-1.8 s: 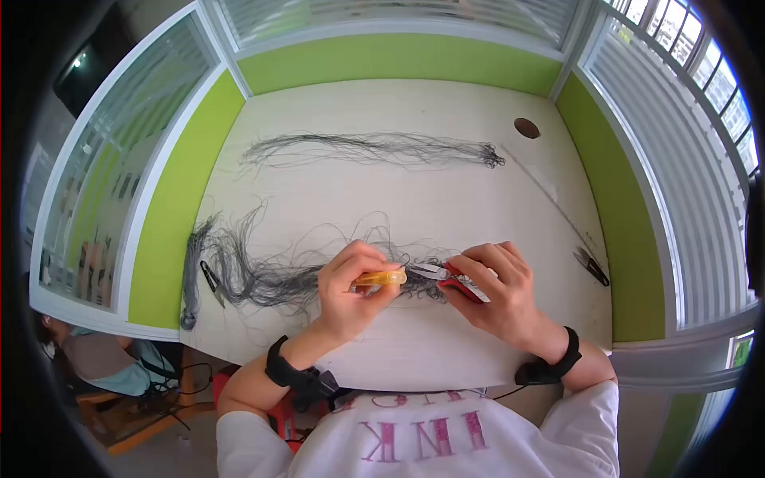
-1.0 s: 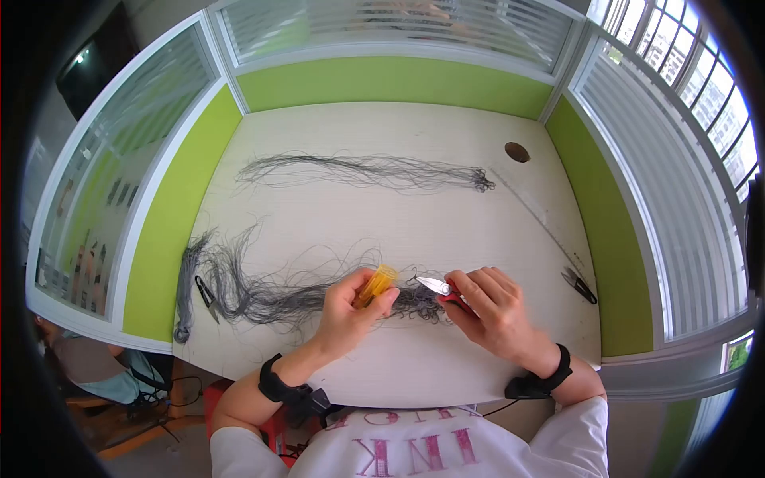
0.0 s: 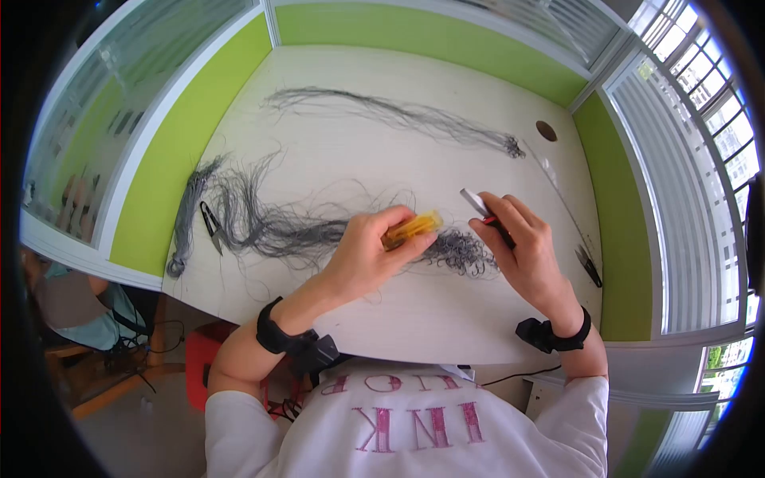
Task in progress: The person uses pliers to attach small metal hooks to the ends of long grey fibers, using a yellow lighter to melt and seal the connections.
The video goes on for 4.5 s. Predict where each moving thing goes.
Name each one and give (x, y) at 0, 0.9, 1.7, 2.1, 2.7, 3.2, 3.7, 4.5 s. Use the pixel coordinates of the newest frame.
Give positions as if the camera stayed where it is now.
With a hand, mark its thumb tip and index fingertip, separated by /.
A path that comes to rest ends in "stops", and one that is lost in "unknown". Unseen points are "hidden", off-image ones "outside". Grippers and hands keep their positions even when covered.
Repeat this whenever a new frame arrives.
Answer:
yellow lighter: (412, 228) (399, 203) (410, 215) (414, 218) (418, 219) (418, 219) (420, 227) (436, 244)
red and black pliers: (490, 219) (454, 251) (457, 253) (458, 255) (459, 256) (460, 259) (490, 247) (480, 185)
metal hook with grey line: (446, 210) (425, 210) (431, 231) (432, 235) (433, 237) (434, 238) (460, 228) (445, 172)
left hand: (431, 240)/(417, 237) (414, 205)/(421, 209) (419, 225)/(428, 217) (423, 229)/(432, 224) (426, 230)/(434, 224) (425, 229)/(433, 223) (428, 240)/(431, 235) (436, 259)/(432, 241)
right hand: (474, 225)/(481, 201) (439, 262)/(441, 239) (445, 263)/(451, 233) (448, 265)/(451, 237) (448, 266)/(450, 238) (444, 271)/(450, 241) (463, 258)/(480, 229) (464, 193)/(484, 185)

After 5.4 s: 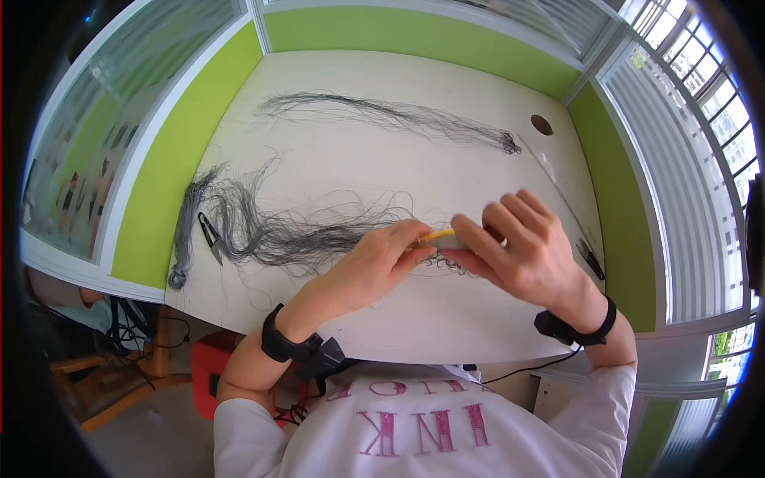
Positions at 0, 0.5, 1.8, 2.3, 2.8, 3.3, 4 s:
yellow lighter: (432, 237) (423, 224) (419, 273) (426, 287) (438, 320) (433, 324) (417, 247)
red and black pliers: (460, 244) (464, 245) (465, 220) (456, 211) (518, 176) (487, 215) (489, 232)
left hand: (431, 253)/(426, 235) (410, 217)/(407, 221) (446, 285)/(422, 267) (455, 299)/(421, 288) (467, 329)/(433, 314) (464, 323)/(434, 306) (466, 275)/(428, 271)
right hand: (453, 252)/(474, 235) (459, 250)/(476, 235) (451, 221)/(467, 221) (444, 212)/(463, 215) (510, 169)/(516, 177) (485, 216)/(479, 227) (472, 258)/(460, 237)

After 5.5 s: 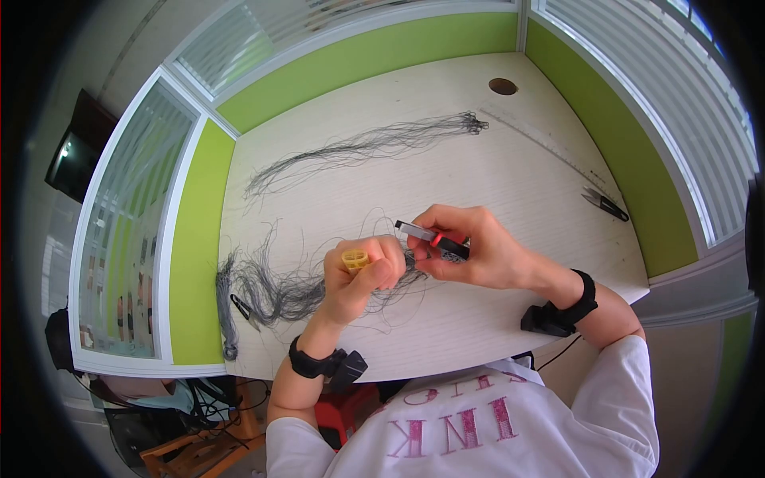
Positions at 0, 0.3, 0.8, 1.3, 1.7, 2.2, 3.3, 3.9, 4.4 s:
yellow lighter: (355, 261) (352, 232) (380, 245) (377, 242) (378, 242) (353, 236) (367, 253) stops
red and black pliers: (436, 241) (440, 232) (432, 247) (435, 239) (438, 237) (438, 221) (430, 225) stops
metal hook with grey line: hidden (397, 222) (402, 252) (403, 241) (406, 242) (396, 223) stops
left hand: (379, 268)/(373, 286) (385, 219)/(385, 235) (408, 257)/(411, 240) (409, 248)/(406, 240) (413, 247)/(405, 246) (390, 234)/(386, 234) stops
right hand: (428, 264)/(415, 239) (436, 253)/(423, 227) (437, 252)/(416, 233) (438, 245)/(421, 227) (437, 242)/(422, 225) (418, 239)/(428, 210) (421, 237)/(427, 217) (421, 241)/(430, 222) (421, 243)/(435, 225)

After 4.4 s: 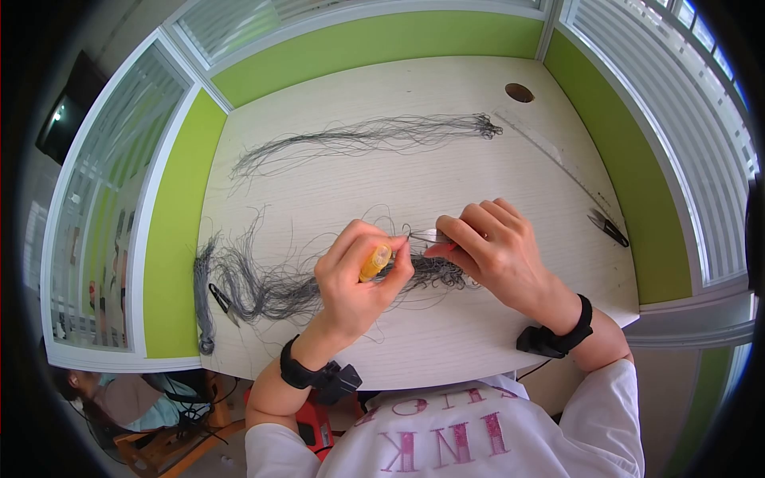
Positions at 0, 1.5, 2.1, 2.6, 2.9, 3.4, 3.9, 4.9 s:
yellow lighter: (374, 263) (417, 264) (425, 270) (399, 270) (385, 264) (392, 263) (401, 264) (255, 167)
red and black pliers: (446, 241) (455, 223) (447, 230) (472, 202) (454, 247) (457, 240) (455, 238) (503, 141)
metal hook with grey line: (408, 231) (421, 220) (415, 228) (417, 248) (418, 263) (416, 262) (420, 260) (495, 149)
left hand: (402, 246)/(399, 245) (439, 272)/(399, 270) (441, 281)/(397, 281) (409, 287)/(404, 284) (366, 264)/(398, 289) (370, 264)/(398, 292) (383, 263)/(405, 292) (270, 172)/(269, 191)
right hand: (433, 254)/(451, 237) (438, 228)/(465, 227) (431, 235)/(455, 234) (458, 186)/(457, 216) (428, 267)/(430, 261) (421, 275)/(431, 246) (423, 270)/(431, 247) (500, 155)/(501, 143)

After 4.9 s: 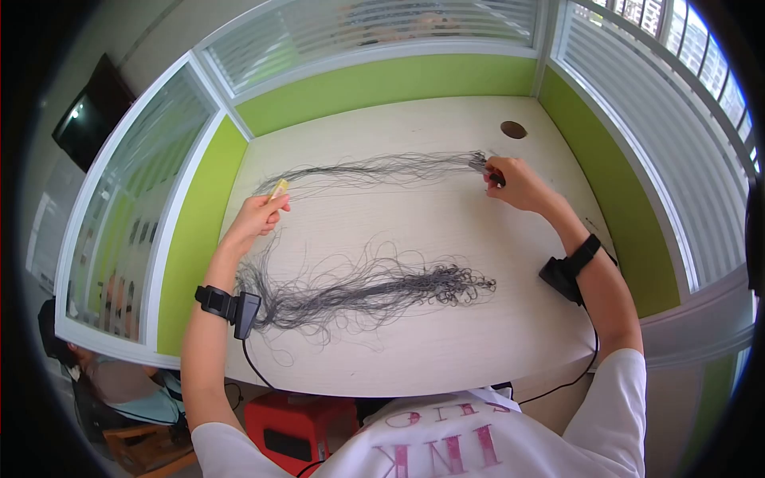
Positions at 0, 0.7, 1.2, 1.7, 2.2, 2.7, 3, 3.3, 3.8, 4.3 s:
yellow lighter: (276, 191) (237, 191) (295, 175) (351, 172) (343, 199) (386, 273) (408, 281) (410, 274) (404, 272) (393, 267)
red and black pliers: (494, 174) (490, 156) (489, 155) (489, 153) (488, 181) (476, 230) (489, 258) (473, 281) (461, 301) (463, 311)
metal hook with grey line: (485, 182) (483, 168) (481, 167) (482, 166) hidden hidden hidden hidden hidden hidden
left hand: (289, 197)/(287, 214) (244, 194)/(240, 204) (304, 181)/(299, 183) (362, 179)/(353, 178) (353, 205)/(345, 212) (395, 281)/(389, 270) (408, 296)/(411, 279) (410, 283)/(411, 270) (412, 282)/(411, 271) (404, 279)/(401, 271)
right hand: (491, 187)/(492, 177) (486, 176)/(488, 164) (487, 177)/(489, 164) (486, 172)/(488, 161) (483, 193)/(485, 184) (478, 250)/(459, 236) (490, 273)/(476, 251) (480, 294)/(470, 273) (461, 308)/(459, 297) (470, 313)/(465, 304)

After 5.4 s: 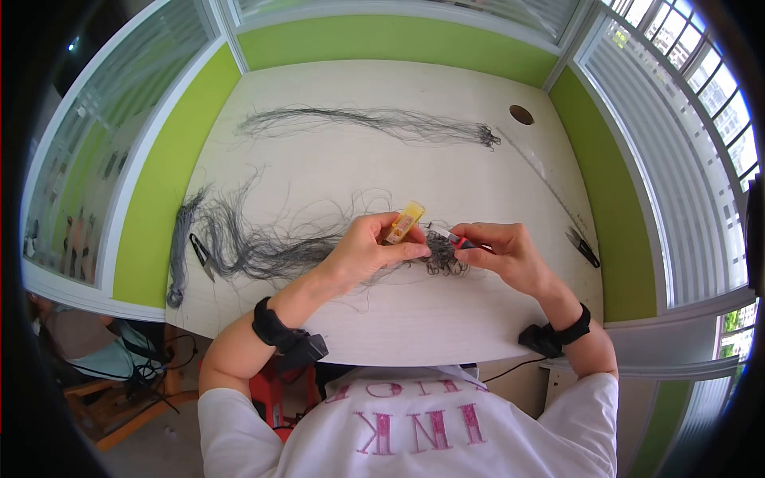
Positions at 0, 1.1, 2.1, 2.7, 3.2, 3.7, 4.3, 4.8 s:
yellow lighter: (403, 225) (383, 209) (376, 204) (375, 208) (375, 205) (376, 207) (360, 214) (368, 213)
red and black pliers: (461, 243) (435, 240) (451, 233) (450, 244) (447, 244) (450, 241) (449, 213) (430, 218)
metal hook with grey line: (429, 227) (415, 231) (406, 212) (412, 225) (410, 227) (413, 221) (387, 202) (395, 208)
left hand: (425, 253)/(423, 243) (405, 226)/(405, 217) (394, 217)/(395, 215) (403, 228)/(397, 223) (400, 225)/(396, 222) (395, 224)/(399, 223) (376, 219)/(372, 217) (383, 216)/(374, 218)
right hand: (458, 256)/(448, 236) (433, 250)/(415, 240) (443, 242)/(442, 212) (443, 253)/(439, 223) (444, 254)/(441, 226) (444, 251)/(441, 223) (434, 229)/(440, 195) (426, 228)/(433, 200)

